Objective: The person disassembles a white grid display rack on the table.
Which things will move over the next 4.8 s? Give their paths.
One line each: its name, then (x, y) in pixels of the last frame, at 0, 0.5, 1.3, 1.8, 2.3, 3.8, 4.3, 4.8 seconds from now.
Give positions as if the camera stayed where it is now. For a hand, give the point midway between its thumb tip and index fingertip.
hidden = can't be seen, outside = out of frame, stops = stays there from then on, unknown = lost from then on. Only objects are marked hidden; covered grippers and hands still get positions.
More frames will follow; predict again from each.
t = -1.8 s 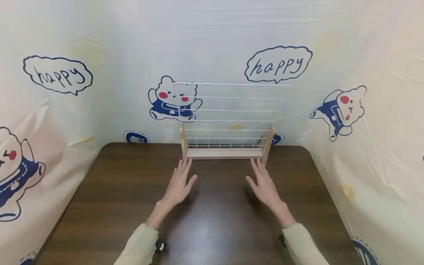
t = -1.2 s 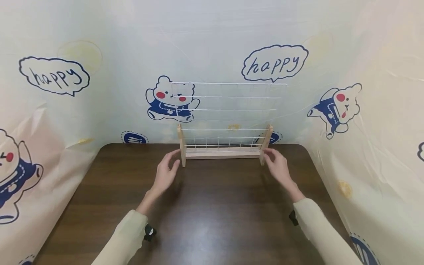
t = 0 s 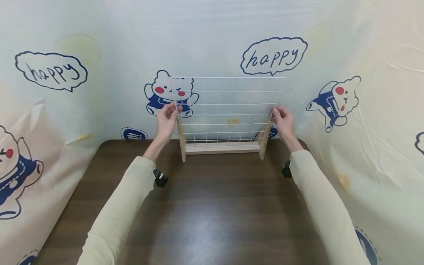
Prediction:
left hand: (171, 108) (172, 111) (172, 112) (172, 108) (172, 108) (171, 103) (170, 101) (169, 99)

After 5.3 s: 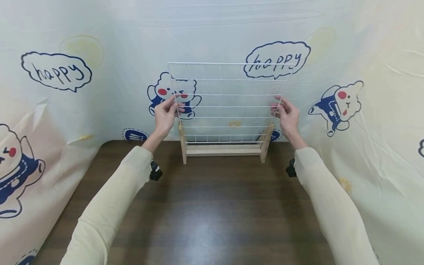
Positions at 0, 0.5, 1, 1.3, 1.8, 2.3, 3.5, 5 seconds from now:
white wire grid panel: (227, 106) (228, 104) (228, 102) (228, 101) (227, 97) (228, 94) (228, 90) (229, 78)
left hand: (171, 99) (171, 96) (171, 94) (171, 93) (169, 90) (169, 86) (167, 80) (164, 70)
right hand: (271, 101) (273, 99) (273, 96) (273, 95) (275, 90) (276, 86) (278, 82) (284, 69)

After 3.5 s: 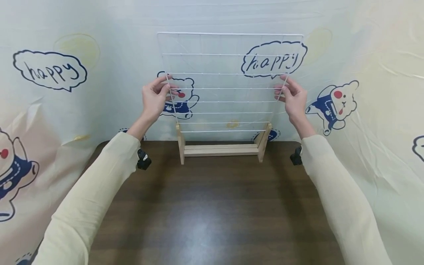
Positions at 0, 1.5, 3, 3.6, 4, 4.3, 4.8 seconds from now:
white wire grid panel: (226, 89) (227, 78) (229, 79) (228, 83) (228, 86) (228, 89) (229, 95)
left hand: (164, 80) (161, 69) (163, 69) (163, 74) (162, 74) (163, 76) (163, 84)
right hand: (275, 81) (281, 69) (286, 70) (283, 74) (283, 77) (283, 80) (282, 87)

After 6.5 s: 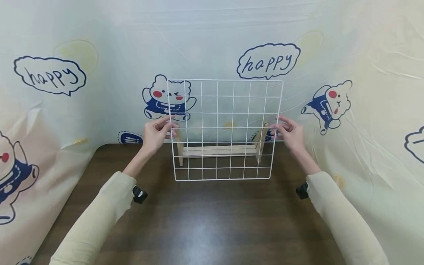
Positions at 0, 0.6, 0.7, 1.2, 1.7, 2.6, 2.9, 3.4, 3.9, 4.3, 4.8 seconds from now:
white wire grid panel: (224, 130) (224, 139) (224, 140) (225, 145) (225, 150) (225, 161) (225, 163) (224, 167) (225, 171) (226, 173) (225, 177)
left hand: (167, 120) (168, 127) (168, 128) (170, 131) (170, 137) (172, 145) (172, 147) (171, 152) (171, 155) (172, 159) (172, 163)
right hand: (269, 121) (267, 127) (267, 128) (268, 133) (268, 138) (266, 147) (266, 149) (266, 153) (266, 157) (266, 160) (266, 163)

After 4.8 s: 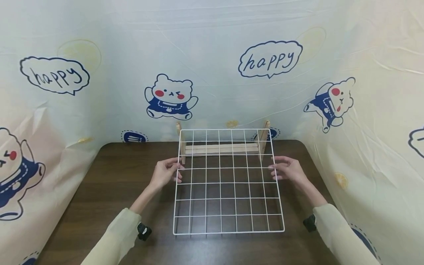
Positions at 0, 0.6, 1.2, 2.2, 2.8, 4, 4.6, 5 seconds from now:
white wire grid panel: (227, 175) (226, 180) (226, 183) (226, 189) (226, 193) (226, 198) stops
left hand: (174, 162) (174, 166) (175, 170) (175, 175) (175, 180) (177, 187) stops
right hand: (268, 161) (266, 166) (265, 171) (266, 175) (265, 179) (264, 184) (263, 186) (262, 188)

